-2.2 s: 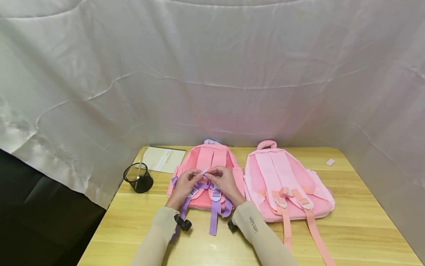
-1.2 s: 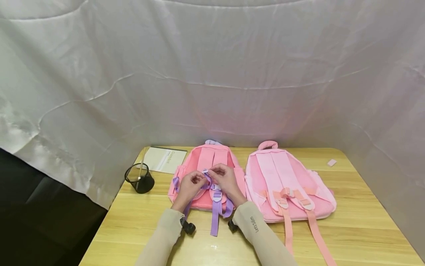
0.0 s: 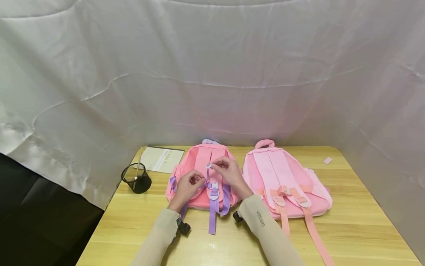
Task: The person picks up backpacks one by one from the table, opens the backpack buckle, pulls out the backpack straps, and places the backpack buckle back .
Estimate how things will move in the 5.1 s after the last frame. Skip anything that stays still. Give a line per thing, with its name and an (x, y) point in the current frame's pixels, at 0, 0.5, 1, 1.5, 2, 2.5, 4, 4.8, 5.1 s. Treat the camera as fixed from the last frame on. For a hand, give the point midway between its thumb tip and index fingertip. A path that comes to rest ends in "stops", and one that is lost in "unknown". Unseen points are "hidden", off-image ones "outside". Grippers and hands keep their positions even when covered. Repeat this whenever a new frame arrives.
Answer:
left hand: (206, 179) (200, 183) (199, 184) (199, 184) (199, 184) (199, 184) (199, 184) (235, 185) (263, 203)
right hand: (214, 164) (223, 165) (225, 167) (226, 168) (227, 170) (226, 172) (225, 170) (270, 166) (303, 175)

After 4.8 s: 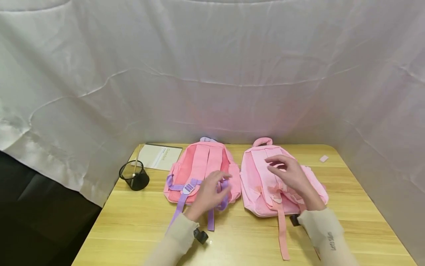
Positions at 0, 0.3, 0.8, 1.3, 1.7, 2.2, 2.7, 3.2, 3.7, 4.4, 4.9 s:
left hand: (232, 182) (260, 200) (265, 208) (260, 203) (267, 192) (281, 187) (278, 185) (273, 185) (273, 186) (274, 188) (274, 189)
right hand: (268, 164) (299, 172) (312, 184) (310, 192) (302, 186) (284, 189) (281, 189) (278, 189) (278, 188) (276, 190) (276, 191)

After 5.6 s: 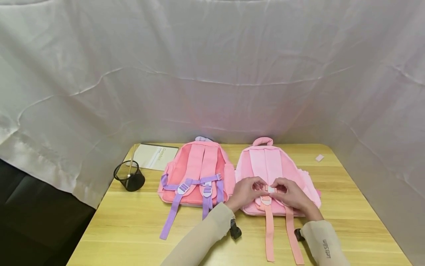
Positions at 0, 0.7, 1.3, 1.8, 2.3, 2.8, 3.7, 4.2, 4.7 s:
left hand: (268, 189) (268, 189) (268, 187) (266, 183) (266, 183) (265, 182) stops
right hand: (272, 192) (273, 192) (275, 189) (278, 188) (282, 189) (273, 186) (268, 186) (269, 180) (269, 178)

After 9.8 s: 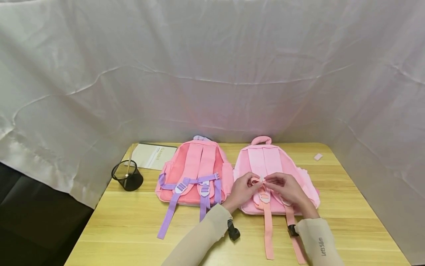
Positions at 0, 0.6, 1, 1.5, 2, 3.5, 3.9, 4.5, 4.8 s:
left hand: (262, 181) (263, 182) (261, 179) (269, 188) (267, 188) (271, 184) (272, 189) (272, 184) (272, 184)
right hand: (266, 182) (264, 178) (266, 178) (271, 177) (270, 177) (273, 173) (274, 172) stops

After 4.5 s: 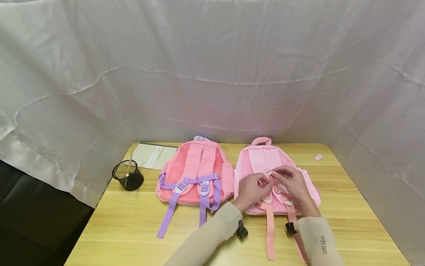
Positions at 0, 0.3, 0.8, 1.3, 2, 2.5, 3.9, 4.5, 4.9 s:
left hand: (271, 184) (272, 184) (272, 188) (271, 191) (267, 177) (269, 174) (266, 174) (267, 176) (271, 181)

